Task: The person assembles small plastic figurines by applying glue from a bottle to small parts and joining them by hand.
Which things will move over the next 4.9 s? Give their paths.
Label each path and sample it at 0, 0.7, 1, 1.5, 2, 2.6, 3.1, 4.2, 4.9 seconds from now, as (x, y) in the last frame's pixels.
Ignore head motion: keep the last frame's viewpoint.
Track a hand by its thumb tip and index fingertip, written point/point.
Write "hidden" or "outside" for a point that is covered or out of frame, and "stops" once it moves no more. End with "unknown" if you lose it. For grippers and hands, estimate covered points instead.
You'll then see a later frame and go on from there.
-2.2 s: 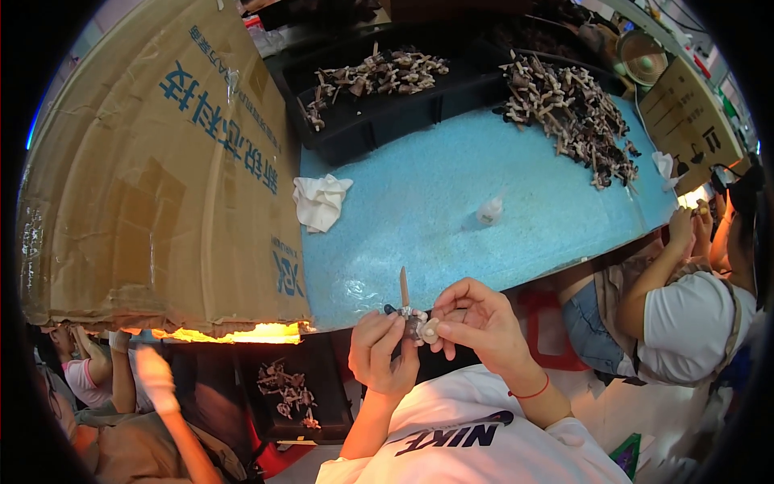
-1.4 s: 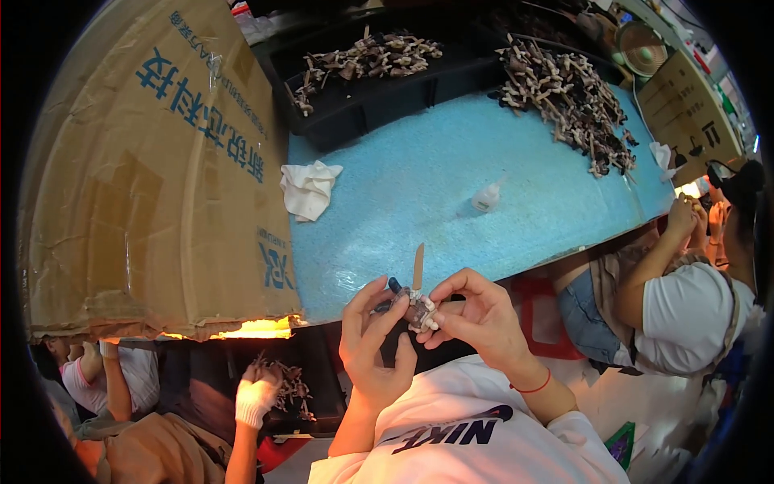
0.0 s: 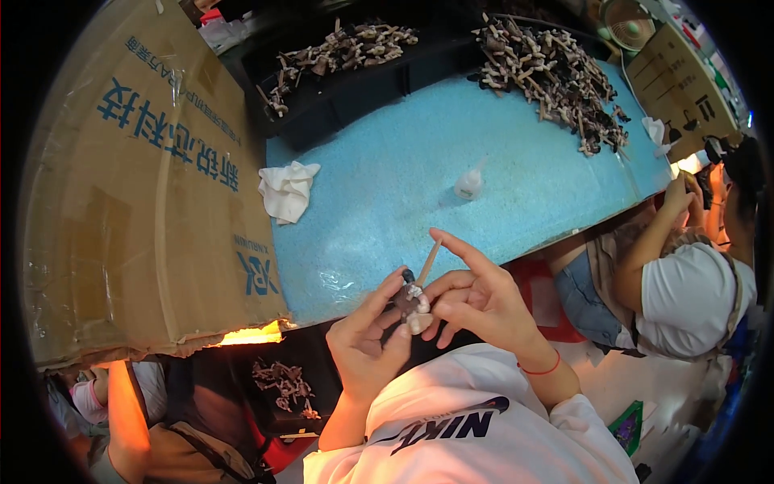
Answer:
small figurine with sword: (412, 302) (417, 312) (417, 317) (423, 324) (430, 332) (439, 327) (411, 327) (423, 349) (427, 348)
left hand: (406, 324)/(393, 277) (374, 311)/(407, 296) (381, 330)/(408, 323) (430, 344)/(418, 297) (429, 352)/(422, 306) (440, 346)/(428, 304) (398, 345)/(417, 308) (393, 369)/(429, 324) (415, 371)/(443, 326)
right hand: (439, 317)/(430, 240) (438, 332)/(440, 298) (441, 333)/(438, 305) (448, 348)/(456, 271) (446, 350)/(436, 292) (451, 337)/(444, 283) (435, 352)/(451, 269) (445, 365)/(448, 316) (442, 349)/(445, 325)

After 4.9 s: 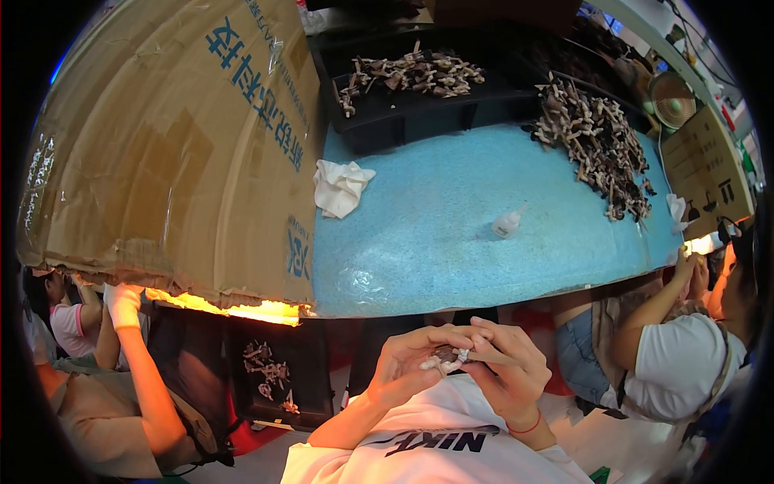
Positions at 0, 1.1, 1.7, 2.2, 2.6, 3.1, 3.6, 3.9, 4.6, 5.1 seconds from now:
small figurine with sword: (449, 358) (451, 360) (444, 347) (445, 346) (447, 354) (445, 333) (450, 335) (443, 326) (447, 282) (387, 80)
left hand: (434, 377)/(468, 342) (444, 374)/(458, 347) (413, 348)/(451, 330) (407, 349)/(445, 330) (438, 374)/(452, 350) (409, 333)/(458, 317) (422, 339)/(456, 323) (406, 327)/(448, 314) (401, 264)/(451, 262) (404, 78)/(382, 82)
right hand: (459, 364)/(471, 339) (458, 366)/(469, 343) (461, 364)/(464, 332) (458, 362)/(462, 326) (456, 364)/(460, 326) (459, 357)/(476, 307) (473, 348)/(494, 299) (476, 342)/(495, 294) (492, 332)/(509, 290) (515, 324)/(527, 298)

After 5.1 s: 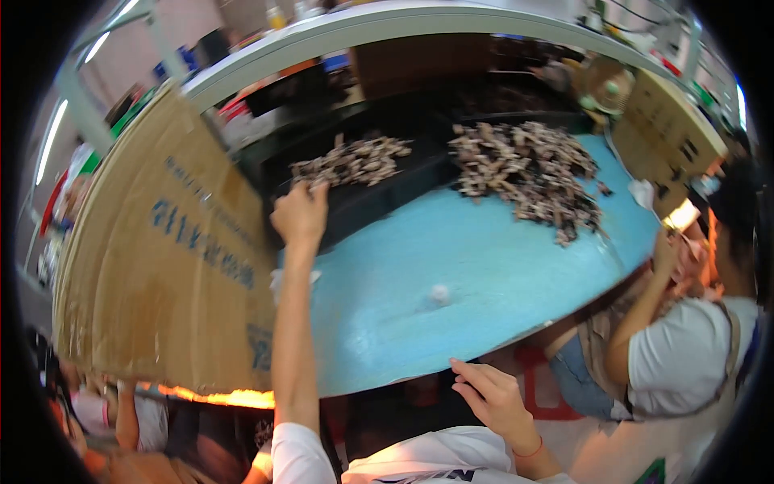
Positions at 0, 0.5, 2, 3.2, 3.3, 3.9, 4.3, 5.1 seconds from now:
small figurine with sword: (308, 191) (330, 201) stops
small figurine with sword: hidden hidden hidden (547, 250) (540, 262) (552, 268) (452, 370) (375, 383)
small figurine with sword: hidden hidden hidden (534, 254) (525, 271) stops
white plastic glue bottle: (438, 294) (438, 294) (438, 294) (438, 294) (438, 294) (438, 294) (438, 294) (448, 318)
left hand: (323, 184)/(309, 191) (351, 283)/(349, 282) (250, 344)/(243, 341) (366, 372)/(374, 361) (379, 376)/(386, 365) (419, 388)/(427, 379) (430, 384)/(439, 360) (374, 394)/(373, 380)
right hand: (459, 383)/(461, 359) (520, 331)/(520, 316) (412, 396)/(399, 393) (538, 279)/(538, 267) (536, 282)/(537, 269) (549, 287)/(552, 264) (459, 389)/(464, 359) (439, 333)/(448, 314)

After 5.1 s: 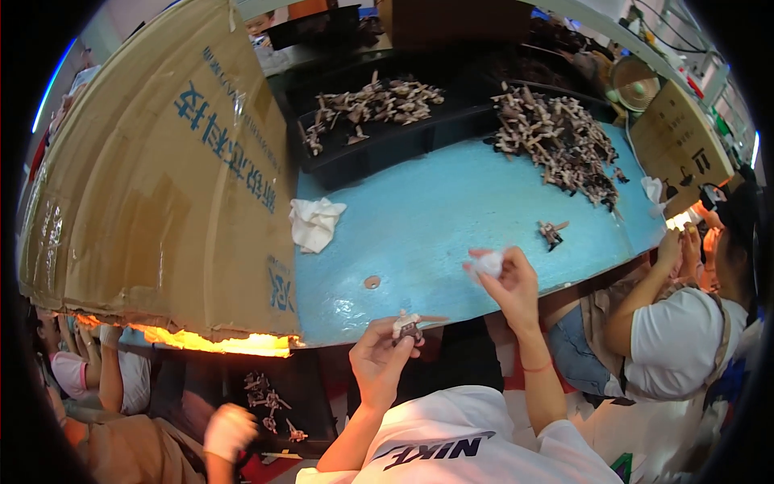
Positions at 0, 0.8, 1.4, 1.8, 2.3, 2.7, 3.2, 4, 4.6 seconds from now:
small figurine with sword: (408, 328) (395, 340) (398, 342) (398, 342) (397, 343) (397, 345) stops
white plastic glue bottle: (487, 264) (485, 379) (482, 384) (481, 384) (480, 385) (485, 377) (482, 380) (479, 392) (480, 386)
left hand: (407, 340)/(406, 325) (400, 348)/(383, 335) (402, 351)/(386, 337) unknown
right hand: (476, 279)/(485, 260) (470, 391)/(486, 368) (467, 395)/(484, 371) (467, 397)/(483, 372) (466, 397)/(482, 374) (469, 388)/(485, 364) (465, 393)/(484, 369) (460, 403)/(477, 382) (463, 398)/(481, 377)

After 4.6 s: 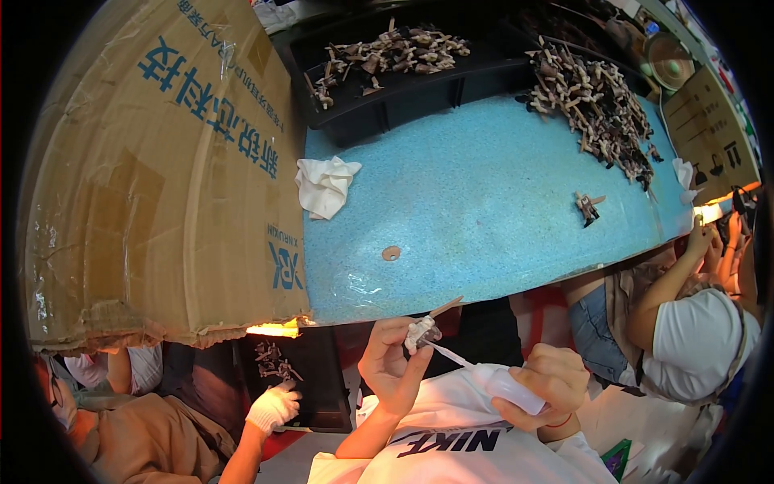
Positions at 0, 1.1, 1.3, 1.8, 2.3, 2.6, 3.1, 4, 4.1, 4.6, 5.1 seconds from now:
small figurine with sword: (421, 334) (420, 335) (420, 335) (395, 325) (354, 313) (354, 317) (387, 316) (395, 318) (400, 317) (412, 325) (421, 329)
white plastic glue bottle: (510, 388) (518, 380) (513, 380) (560, 265) (514, 209) stops
small tan oval piece with hole: (391, 253) (391, 253) (391, 253) (391, 253) (391, 253) (398, 275) (415, 328) (410, 328) (415, 327) (422, 340) (431, 346)
left hand: (428, 350)/(412, 332) (424, 352)/(410, 333) (424, 352)/(410, 333) (397, 340)/(385, 321) (359, 329)/(348, 315) (364, 329)/(344, 323) (390, 325)/(370, 316) (390, 330)/(382, 320) (395, 331)/(383, 312) (412, 346)/(400, 317) (422, 353)/(413, 322)
right hand: (488, 397)/(512, 377) (495, 387)/(518, 364) (492, 387)/(513, 366) (556, 278)/(561, 257) (533, 221)/(544, 206) (394, 254)/(390, 244) (426, 325)/(416, 315) (417, 326)/(418, 310) (420, 323)/(420, 306) (431, 332)/(425, 313) (438, 348)/(418, 274)

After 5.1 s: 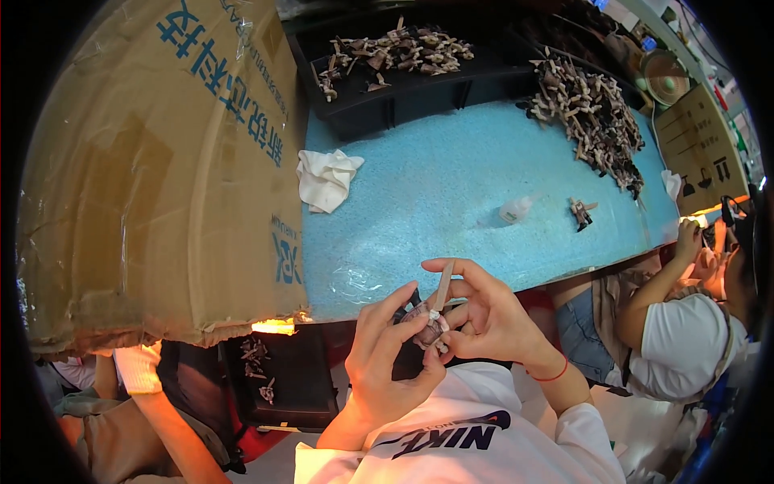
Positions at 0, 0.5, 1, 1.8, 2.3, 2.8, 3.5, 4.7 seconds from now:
small figurine with sword: (428, 325) (423, 314) (420, 309) (430, 330) (433, 343) (437, 342) (440, 345) (464, 326)
small tan oval piece with hole: (439, 342) (433, 331) hidden hidden (434, 357) (438, 357) (440, 360) hidden
left hand: (427, 350)/(422, 318) (418, 335)/(413, 301) (387, 320)/(424, 296) (403, 344)/(442, 316) (451, 369)/(429, 314) (459, 366)/(439, 314) (456, 364)/(440, 318) (474, 349)/(464, 302)
right hand: (445, 345)/(425, 270) (436, 328)/(428, 248) (430, 332)/(435, 301) (439, 349)/(444, 330) (450, 367)/(475, 280) (454, 359)/(457, 287) (452, 358)/(448, 299) (471, 324)/(476, 266)

